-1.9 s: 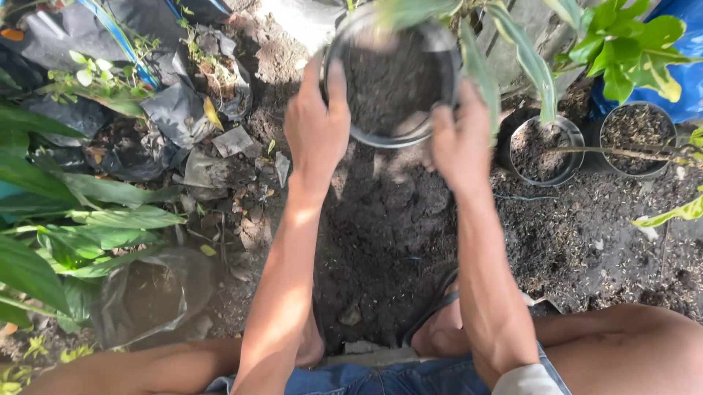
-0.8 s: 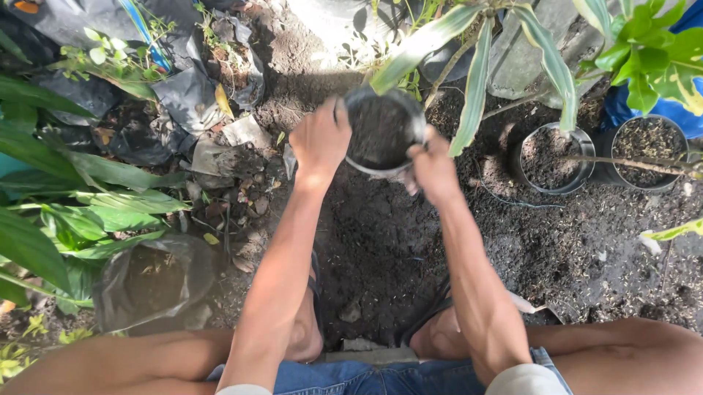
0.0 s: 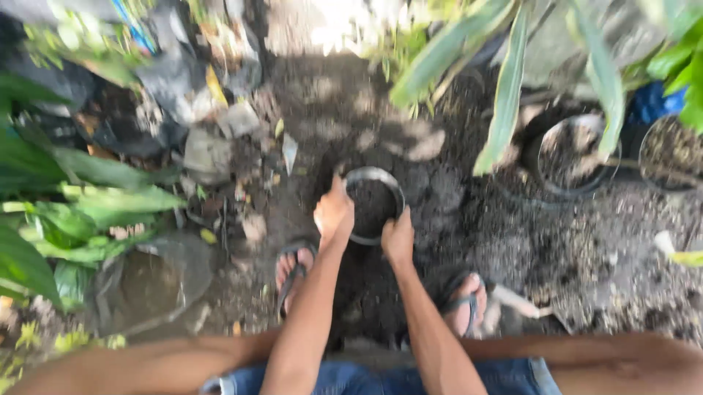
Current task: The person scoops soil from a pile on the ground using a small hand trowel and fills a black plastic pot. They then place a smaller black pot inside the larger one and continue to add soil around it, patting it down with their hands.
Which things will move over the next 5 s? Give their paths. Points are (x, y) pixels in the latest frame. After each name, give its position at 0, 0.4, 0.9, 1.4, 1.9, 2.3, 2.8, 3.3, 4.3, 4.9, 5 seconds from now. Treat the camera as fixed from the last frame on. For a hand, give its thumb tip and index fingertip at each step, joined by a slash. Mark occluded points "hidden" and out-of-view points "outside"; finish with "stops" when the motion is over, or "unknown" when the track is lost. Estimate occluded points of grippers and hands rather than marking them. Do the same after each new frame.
black plastic pot filled with soil: (370, 205) (387, 179) (466, 156) (391, 227) (479, 161) (455, 210) (412, 235) (553, 157) (470, 189) (457, 214) (453, 223)
left hand: (346, 185)/(346, 186) (354, 157)/(354, 163) (415, 88)/(451, 77) (372, 194)/(371, 197) (457, 113)/(458, 99) (425, 167)/(437, 161) (397, 200)/(391, 199) (518, 100)/(513, 99) (439, 155)/(433, 150) (442, 184)/(434, 182) (440, 191)/(430, 192)
right hand: (391, 216)/(404, 203) (414, 198)/(408, 188) (505, 190)/(498, 185) (412, 237)/(421, 221) (509, 179)/(512, 162) (491, 231)/(493, 215) (438, 244)/(447, 234) (592, 174)/(589, 169) (505, 203)/(503, 194) (478, 225)/(482, 220) (474, 234)/(477, 230)

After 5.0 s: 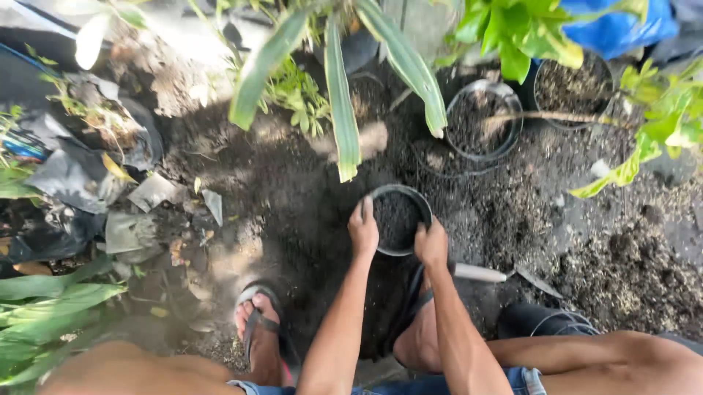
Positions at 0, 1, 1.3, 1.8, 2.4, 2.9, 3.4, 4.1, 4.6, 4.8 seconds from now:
black plastic pot filled with soil: (397, 219) (353, 218) (352, 202) (342, 180) (342, 188) (351, 229) (325, 240) (401, 264) (336, 244) (319, 236)
left hand: (369, 194)/(366, 196) (314, 200)/(320, 197) (306, 188)/(313, 185) (293, 154)/(301, 150) (305, 171)/(309, 171) (317, 213)/(320, 211) (290, 226)/(293, 223) (365, 237)/(367, 218) (281, 240)/(285, 227) (263, 242)/(268, 230)
right hand: (421, 223)/(425, 218) (379, 213)/(385, 212) (384, 200)/(381, 209) (371, 185)/(372, 188) (377, 187)/(371, 189) (381, 226)/(381, 234) (354, 251)/(360, 235) (427, 234)/(376, 209) (412, 232)/(353, 225) (367, 243)/(338, 244)

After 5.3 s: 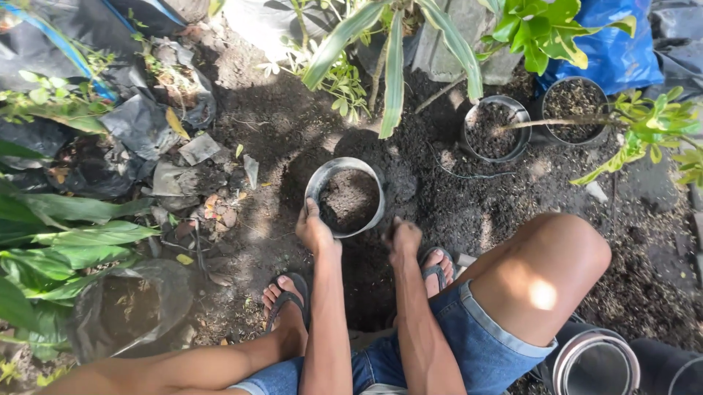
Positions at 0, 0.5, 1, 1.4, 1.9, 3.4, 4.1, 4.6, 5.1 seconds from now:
black plastic pot filled with soil: (345, 197) (361, 203) (378, 198) (382, 201) (386, 206) (384, 200) (384, 200) (388, 205) (380, 157)
left hand: (309, 199)/(309, 197) (327, 202)/(327, 206) (354, 220)/(344, 216) (358, 196)/(347, 200) (365, 170)/(363, 187) (395, 212)/(386, 195) (397, 212)/(391, 198) (373, 177)/(363, 178) (335, 141)/(338, 133)
right hand: (395, 218)/(394, 220) (402, 208)/(403, 205) (395, 228)/(397, 225) (404, 238)/(399, 249) (418, 234)/(411, 244) (432, 221)/(428, 225) (418, 200)/(416, 200) (419, 198)/(419, 209) (424, 150)/(418, 142)

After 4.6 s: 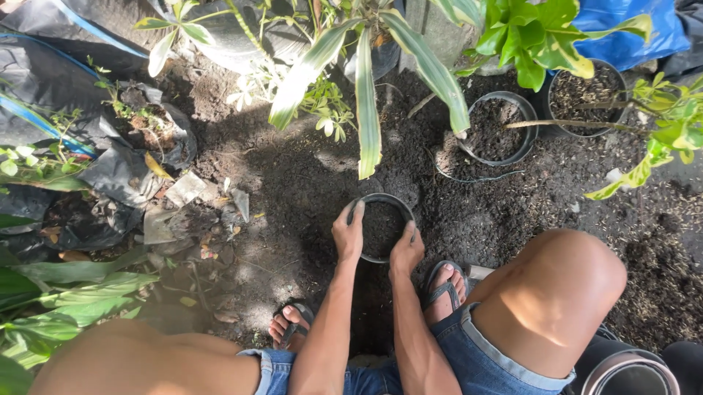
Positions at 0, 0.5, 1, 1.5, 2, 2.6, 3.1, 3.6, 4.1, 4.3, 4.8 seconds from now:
black plastic pot filled with soil: (381, 227) (360, 191) (348, 200) (388, 169) (381, 219) (394, 187) (383, 213) (384, 214) (373, 234) (369, 235) (397, 214)
left hand: (361, 202)/(353, 200) (310, 179)/(314, 168) (311, 189)/(315, 193) (344, 145)/(346, 142) (348, 195)/(349, 200) (351, 161)/(353, 154) (352, 198)/(353, 200) (352, 190)/(368, 185) (367, 182)/(373, 183) (360, 197)/(365, 196) (360, 193)/(367, 189)
right hand: (414, 218)/(416, 225) (407, 179)/(401, 169) (374, 185)/(378, 192) (423, 163)/(420, 160) (408, 216)/(412, 215) (426, 186)/(429, 189) (411, 210)/(413, 210) (417, 213)/(415, 213) (403, 215)/(396, 220) (400, 220)/(392, 222) (426, 223)/(419, 225)

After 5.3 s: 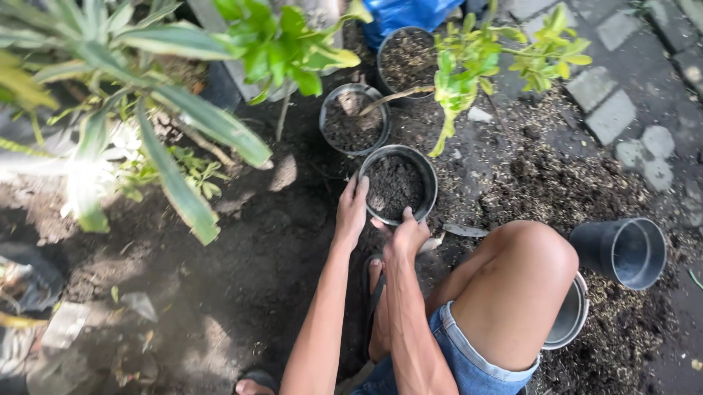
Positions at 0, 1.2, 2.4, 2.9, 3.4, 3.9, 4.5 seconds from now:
black plastic pot filled with soil: (397, 184) (441, 129) stops
empty black plastic pot with drainage holes: (622, 251) (622, 251) (616, 245) (606, 234) (530, 178) (403, 135) (239, 211)
left hand: (366, 173)/(362, 167) (424, 156)/(419, 159) (568, 277)/(571, 253) (569, 269)/(570, 251) (559, 178)/(501, 158) (376, 176)/(332, 97) (165, 278)/(168, 241)
right hand: (410, 206)/(412, 207) (440, 163)/(432, 168) (609, 265)/(624, 259) (606, 251)/(610, 253) (538, 236)/(544, 222) (428, 232)/(427, 208) (225, 253)/(209, 232)

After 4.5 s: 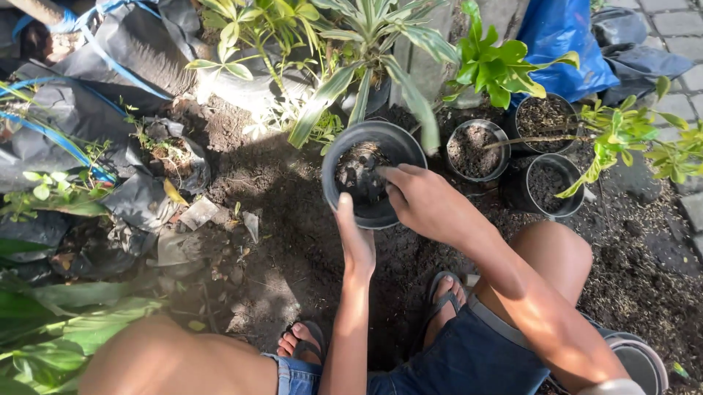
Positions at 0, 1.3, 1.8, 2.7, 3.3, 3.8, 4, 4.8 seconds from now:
empty black plastic pot with drainage holes: (373, 174) (389, 192) (373, 183) (386, 192) (358, 195) (373, 223) (371, 213) (376, 210)
left hand: (345, 185)/(338, 167) (367, 205)/(344, 183) (346, 199)/(335, 181) (406, 221)/(356, 178) (360, 189)/(330, 190) (345, 226)/(357, 233) (325, 229)/(337, 231) (336, 215)/(341, 220)
right hand: (392, 186)/(379, 170) (393, 219)/(371, 213) (379, 206)/(358, 200) (395, 177)/(402, 138) (394, 184)/(388, 155) (397, 232)/(394, 222) (398, 229)/(390, 231) (395, 200)/(398, 205)

